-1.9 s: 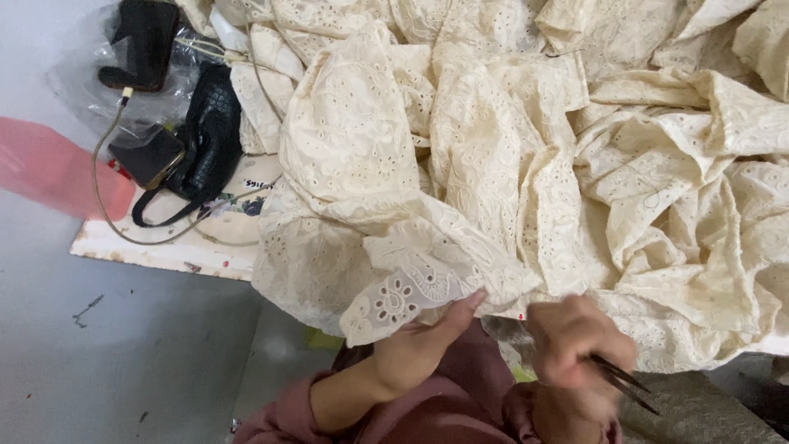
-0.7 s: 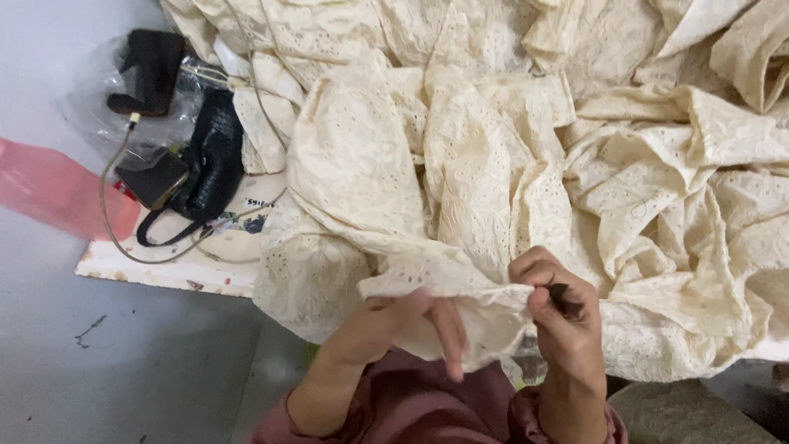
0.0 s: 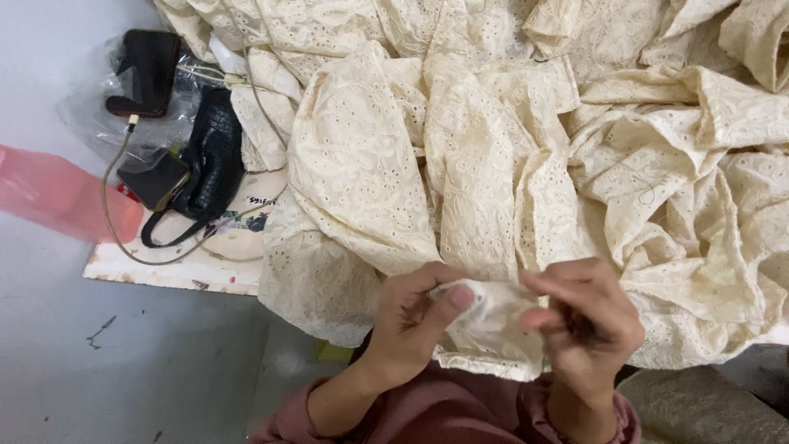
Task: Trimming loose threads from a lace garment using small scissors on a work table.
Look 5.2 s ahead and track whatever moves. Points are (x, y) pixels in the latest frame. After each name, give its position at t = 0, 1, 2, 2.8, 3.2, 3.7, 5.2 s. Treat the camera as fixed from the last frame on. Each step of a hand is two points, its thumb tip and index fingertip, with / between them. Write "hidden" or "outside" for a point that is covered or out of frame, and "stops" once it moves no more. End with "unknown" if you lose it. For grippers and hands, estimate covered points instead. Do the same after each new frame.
small thread scissors with orange handle: (577, 324) (539, 302) (659, 333) (621, 271) (559, 331) (540, 344) (601, 271)
cream lace garment: (419, 216) (421, 214) (423, 219) (419, 206) (417, 209) (413, 214) (399, 210)
left hand: (468, 296)/(485, 289) (457, 296)/(473, 296) (462, 294)/(475, 289) (402, 236)/(412, 251) (349, 228)/(363, 212) (384, 255)/(376, 196) (398, 252)/(388, 190)
right hand: (525, 301)/(526, 282) (521, 312)/(526, 282) (617, 336)/(599, 323) (601, 254)/(604, 272) (601, 268)/(611, 282) (614, 275)/(594, 257) (567, 249)/(566, 254)

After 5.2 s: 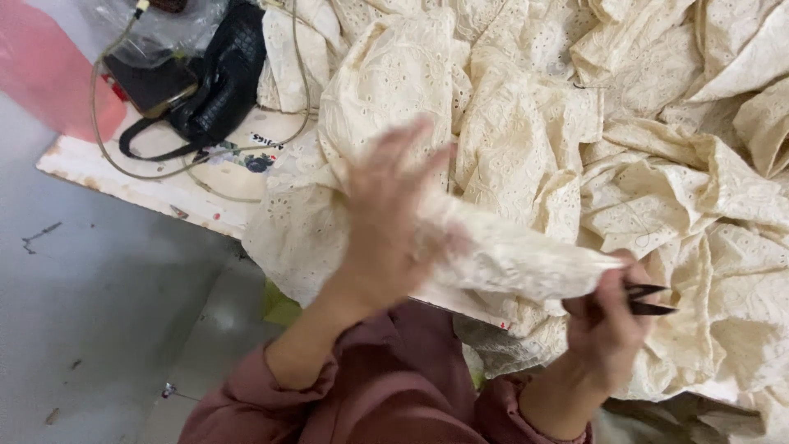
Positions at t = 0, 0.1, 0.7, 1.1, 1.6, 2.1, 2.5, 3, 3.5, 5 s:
small thread scissors with orange handle: (631, 300) (606, 302) (624, 265) (622, 259) (515, 272) (624, 277) (524, 357) (508, 245) (635, 285) (636, 302)
cream lace garment: (438, 191) (443, 188) (485, 174) (488, 179) (492, 187) (510, 186) (472, 199) (449, 203) (482, 213) (501, 212)
left hand: (458, 233)/(460, 167) (509, 292)/(513, 218) (468, 215)/(450, 148) (447, 167)/(479, 132) (539, 126)/(502, 99) (533, 255)/(581, 246) (512, 231)/(489, 213) (493, 293)/(498, 291) (535, 259)/(527, 254) (549, 304)/(548, 291)
right hand: (603, 272)/(599, 277) (576, 277)/(570, 275) (607, 244)/(618, 240) (612, 227)/(645, 205) (510, 281)/(492, 252) (588, 268)/(631, 232) (501, 322)/(495, 313) (501, 242)/(508, 211) (586, 262)/(613, 247) (630, 307)/(624, 291)

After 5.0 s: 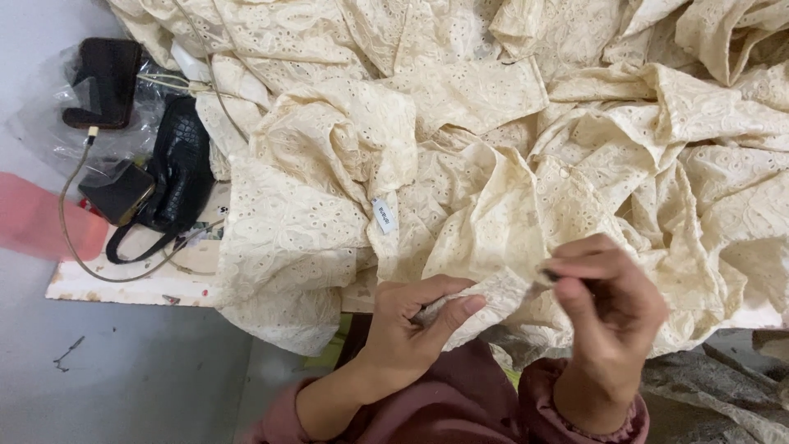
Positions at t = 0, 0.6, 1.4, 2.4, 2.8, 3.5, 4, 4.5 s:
small thread scissors with orange handle: (561, 279) (725, 251) (690, 313) (540, 303) (600, 278) (619, 301) (583, 290) (566, 352)
cream lace garment: (413, 228) (413, 250) (409, 242) (404, 247) (422, 238) (409, 239) (410, 241) (417, 244)
left hand: (479, 304)/(482, 290) (384, 253)/(372, 287) (389, 263)/(400, 270) (449, 275)/(455, 268) (427, 347)/(418, 314) (432, 301)/(425, 293) (435, 283)/(441, 276) (444, 286)/(450, 305)
right hand: (556, 285)/(549, 270) (678, 212)/(683, 229) (630, 255)/(672, 233) (526, 301)/(516, 263) (553, 270)/(548, 265) (562, 251)/(586, 209) (537, 289)/(532, 272) (510, 317)/(518, 301)

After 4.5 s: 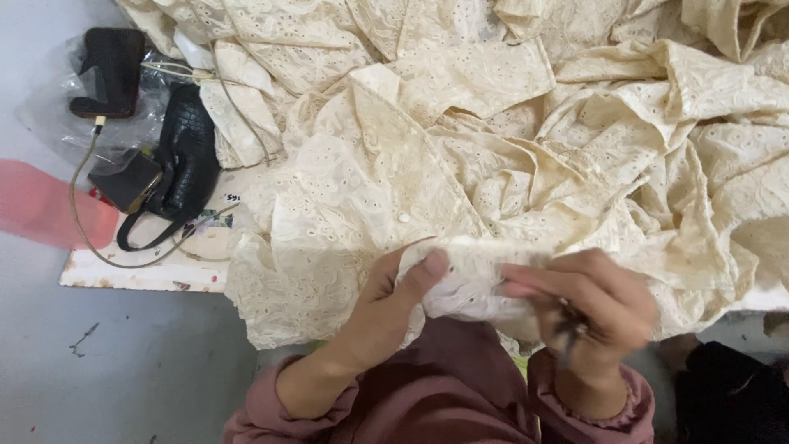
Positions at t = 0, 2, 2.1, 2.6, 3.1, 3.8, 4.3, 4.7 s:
small thread scissors with orange handle: (568, 326) (542, 321) (587, 340) (611, 380) (516, 359) (571, 315) (559, 273) (664, 283)
cream lace garment: (419, 222) (400, 216) (396, 215) (393, 212) (395, 210) (380, 208) (393, 211) (402, 231)
left hand: (446, 262)/(452, 281) (440, 258)/(431, 225) (431, 252)/(421, 223) (425, 251)/(405, 219) (434, 245)/(413, 213) (431, 224)/(421, 243) (432, 245)/(403, 269) (395, 266)/(357, 281)
right hand: (513, 292)/(521, 277) (510, 312)/(501, 296) (560, 336)/(527, 319) (515, 334)/(537, 383) (450, 344)/(467, 311) (518, 286)/(544, 260) (524, 261)/(520, 232) (603, 254)/(600, 249)

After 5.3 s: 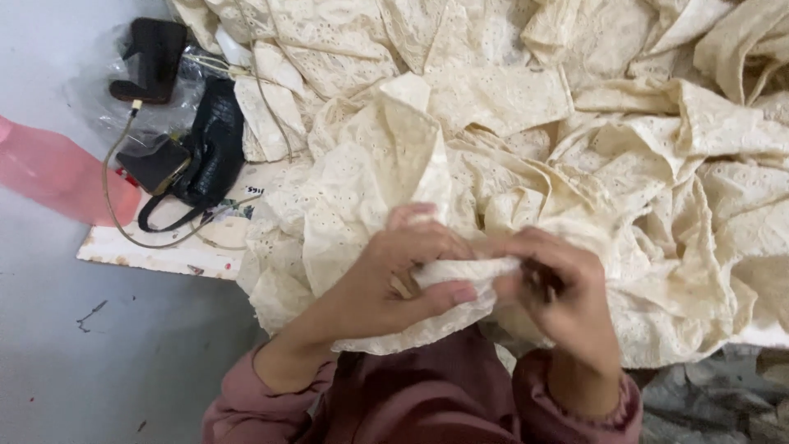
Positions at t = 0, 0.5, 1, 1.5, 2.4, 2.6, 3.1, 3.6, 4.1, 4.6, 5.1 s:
small thread scissors with orange handle: (542, 282) (625, 297) (603, 335) (515, 279) (515, 289) (550, 287) (644, 281) (594, 272) (557, 272) (504, 317) (542, 297)
cream lace garment: (425, 222) (416, 226) (418, 229) (420, 221) (421, 223) (419, 228) (435, 217) (422, 224) (410, 224) (401, 218) (417, 228)
left hand: (473, 294)/(479, 282) (449, 274)/(452, 264) (477, 284)/(468, 271) (478, 281)/(472, 268) (473, 280)/(466, 287) (457, 266)/(451, 266) (427, 197)/(404, 216) (319, 269)/(352, 268) (385, 283)/(422, 267) (422, 260)/(439, 246) (459, 265)/(440, 298)
right hand: (511, 274)/(486, 253) (577, 244)/(580, 231) (608, 394)/(593, 310) (510, 279)/(523, 272) (520, 283)/(532, 286) (515, 301)/(544, 246) (613, 235)/(645, 247) (614, 236)/(587, 253) (559, 223)/(550, 235) (502, 273)/(498, 271) (496, 281)/(496, 282)

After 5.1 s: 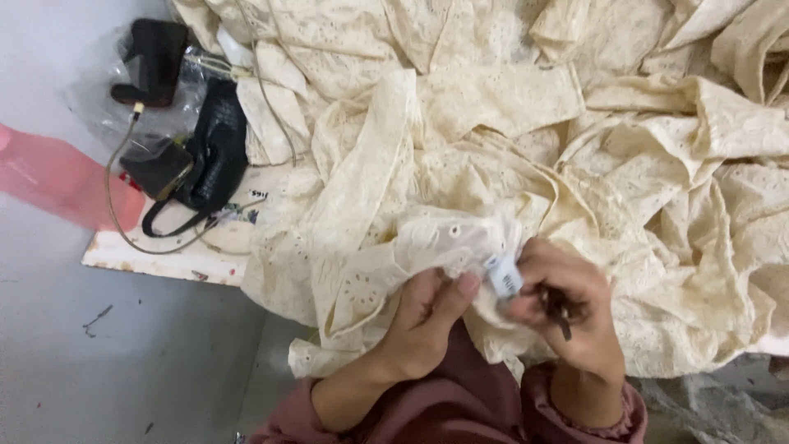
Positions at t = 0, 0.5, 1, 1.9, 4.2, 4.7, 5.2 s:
small thread scissors with orange handle: (557, 308) (608, 269) (582, 336) (575, 331) (597, 314) (596, 317) (575, 364)
cream lace garment: (425, 234) (422, 232) (423, 232) (426, 235) (421, 225) (425, 226) (467, 224)
left hand: (470, 275)/(450, 308) (471, 288)/(446, 319) (463, 287)/(464, 312) (473, 301)/(464, 325) unknown
right hand: (509, 290)/(508, 292) (560, 243)/(572, 236) (532, 295)/(533, 299) (554, 339)/(522, 325) (621, 279)/(596, 287) (625, 276)/(603, 295) (601, 372)/(558, 331)

